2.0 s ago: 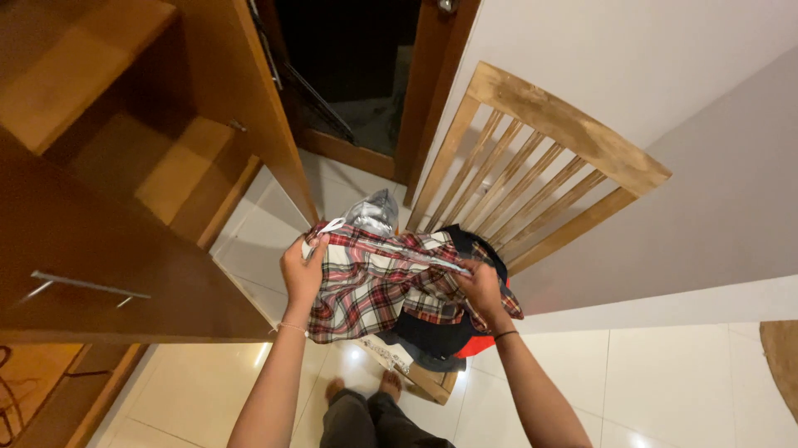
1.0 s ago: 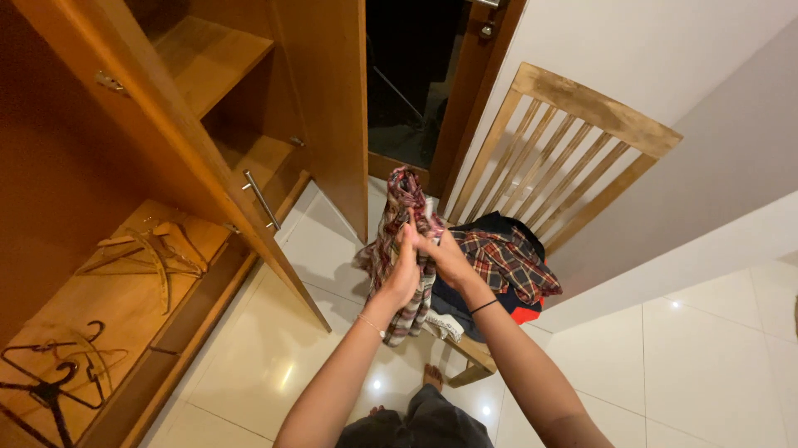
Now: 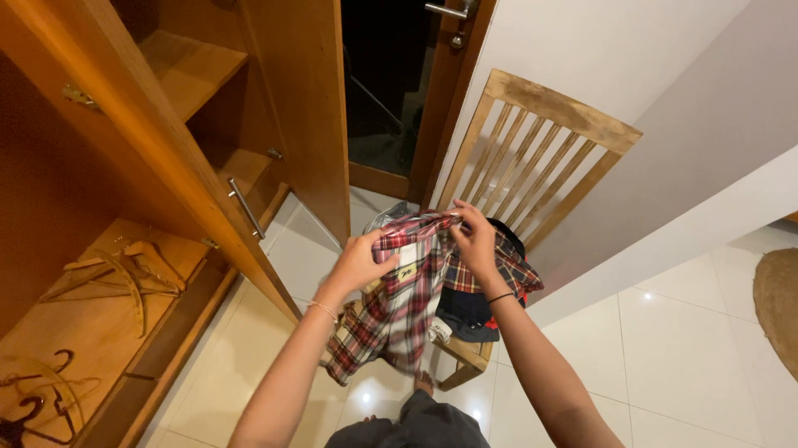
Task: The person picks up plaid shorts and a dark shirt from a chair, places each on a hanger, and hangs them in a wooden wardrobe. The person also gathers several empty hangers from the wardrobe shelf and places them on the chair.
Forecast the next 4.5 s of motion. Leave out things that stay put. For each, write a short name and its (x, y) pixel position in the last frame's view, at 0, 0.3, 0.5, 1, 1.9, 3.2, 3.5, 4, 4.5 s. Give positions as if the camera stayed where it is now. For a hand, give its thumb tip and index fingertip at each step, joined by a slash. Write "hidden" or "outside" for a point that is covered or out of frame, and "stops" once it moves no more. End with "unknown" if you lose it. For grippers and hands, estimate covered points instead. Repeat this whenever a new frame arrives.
white and red plaid shorts: (399, 289) (391, 278) (390, 270) (385, 300) (389, 265) (390, 170) (396, 176) (412, 207) (430, 296)
black plastic hanger: hidden hidden hidden hidden hidden (367, 97) (383, 61) (444, 132) (466, 223)
left hand: (399, 264)/(393, 245) (375, 249)/(365, 246) (370, 244)/(358, 244) (372, 242)/(373, 235) (371, 229)/(370, 224) (374, 138)/(362, 151) (382, 145)/(364, 161) (397, 176)/(391, 185) (423, 239)/(419, 246)
right hand: (447, 226)/(444, 215) (446, 239)/(451, 227) (445, 256)/(437, 229) (424, 295)/(429, 242) (430, 251)/(430, 215) (376, 91)/(372, 96) (383, 66)/(385, 67) (473, 144)/(466, 138) (500, 252)/(494, 241)

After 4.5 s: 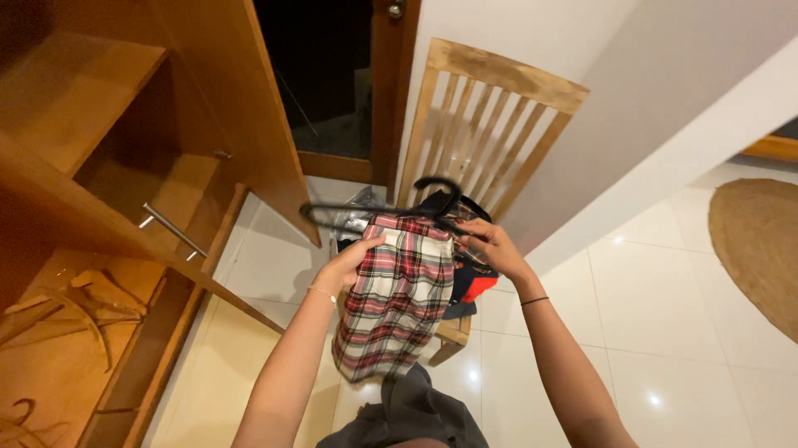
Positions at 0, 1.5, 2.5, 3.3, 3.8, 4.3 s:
white and red plaid shorts: (399, 292) (435, 276) (457, 302) (456, 292) (439, 304) (436, 256)
black plastic hanger: (424, 215) (499, 216) (482, 220) (438, 221) (422, 230) (445, 168)
left hand: (383, 237)/(382, 242) (404, 246)/(406, 240) (422, 272)/(410, 260) (451, 292)/(451, 249) (444, 290)/(450, 255) (435, 260)/(377, 252)
right hand: (462, 241)/(455, 230) (535, 248)/(529, 231) (518, 246)/(510, 234) (483, 253)/(469, 239) (468, 255)/(454, 244) (477, 214)/(468, 201)

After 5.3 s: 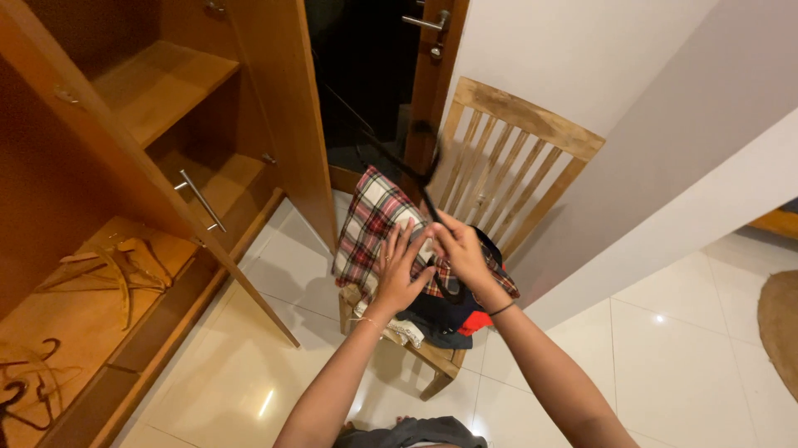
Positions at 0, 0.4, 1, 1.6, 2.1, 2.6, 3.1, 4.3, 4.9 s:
white and red plaid shorts: (374, 227) (403, 275) (394, 330) (153, 421) outside outside outside outside outside
black plastic hanger: (418, 180) (449, 192) (400, 231) (147, 278) outside outside outside hidden hidden
left hand: (437, 266)/(428, 229) (371, 245)/(355, 232) (353, 299)/(346, 293) (160, 418)/(164, 411) outside outside outside outside outside
right hand: (435, 225)/(426, 206) (488, 228)/(471, 216) (450, 250)/(428, 241) (234, 303)/(214, 290) outside outside outside outside outside

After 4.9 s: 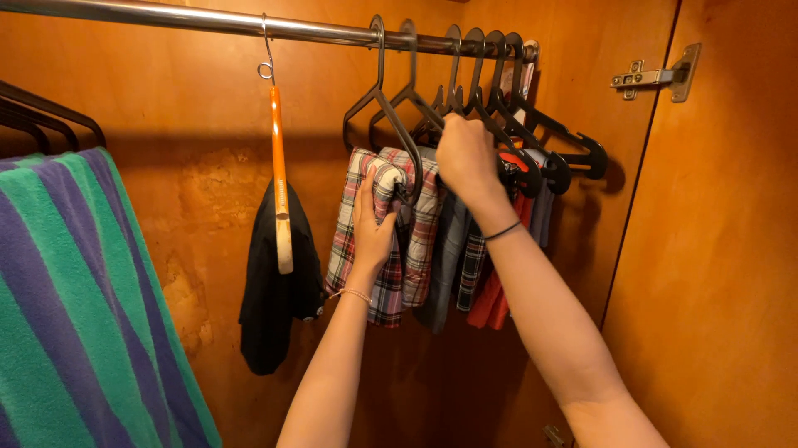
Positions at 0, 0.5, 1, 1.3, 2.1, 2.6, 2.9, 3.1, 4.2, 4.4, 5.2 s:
black hanger with pink plaid shorts: (418, 180) (413, 181) (415, 201) (415, 201) hidden hidden hidden hidden hidden hidden hidden
left hand: (401, 205)/(374, 167) (397, 236)/(367, 187) (391, 312)/(362, 263) (394, 394)/(378, 352) outside unknown
right hand: (448, 138)/(444, 137) (447, 150)/(446, 152) (454, 226)/(483, 169) (442, 362)/(461, 315) outside unknown

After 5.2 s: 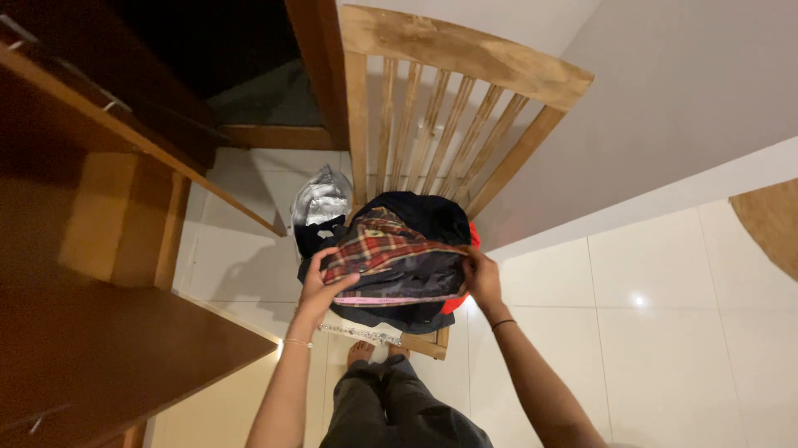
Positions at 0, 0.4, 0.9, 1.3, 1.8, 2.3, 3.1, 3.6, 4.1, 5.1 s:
dark red and navy plaid shorts: (389, 259) (376, 280) (326, 367) outside outside outside outside outside outside outside
left hand: (358, 277)/(335, 247) (287, 300)/(295, 292) (231, 425)/(215, 423) outside outside outside outside outside outside outside
right hand: (463, 261)/(456, 247) (445, 284)/(433, 264) (403, 368)/(385, 335) (379, 388)/(371, 379) outside outside outside outside outside outside

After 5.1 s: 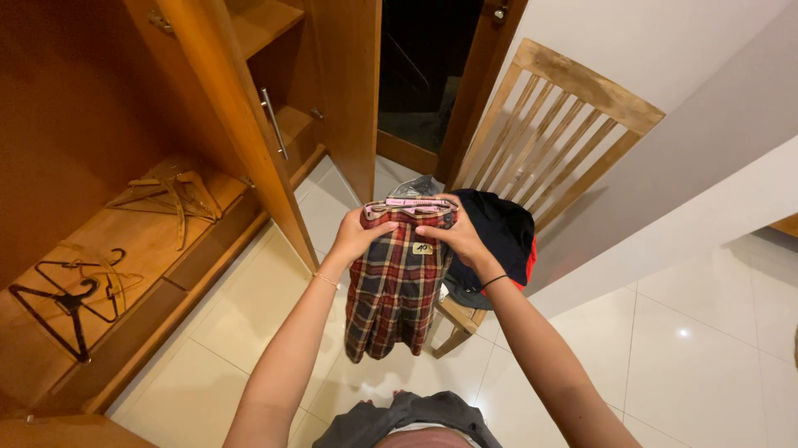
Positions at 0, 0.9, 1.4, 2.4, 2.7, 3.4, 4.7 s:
dark red and navy plaid shorts: (399, 271) (406, 256) (431, 254) (469, 185) (455, 161) (397, 104) (464, 199)
black plastic hanger: hidden hidden hidden hidden hidden (393, 47) (485, 160)
left hand: (399, 228)/(391, 210) (392, 240)/(388, 228) (420, 227)/(433, 187) (473, 150)/(464, 144) (459, 134)/(452, 129) (392, 83)/(391, 89) (465, 173)/(458, 170)
right hand: (415, 233)/(432, 196) (433, 212)/(430, 187) (457, 217)/(449, 191) (500, 161)/(506, 131) (481, 122)/(480, 119) (396, 64)/(400, 49) (513, 175)/(500, 165)

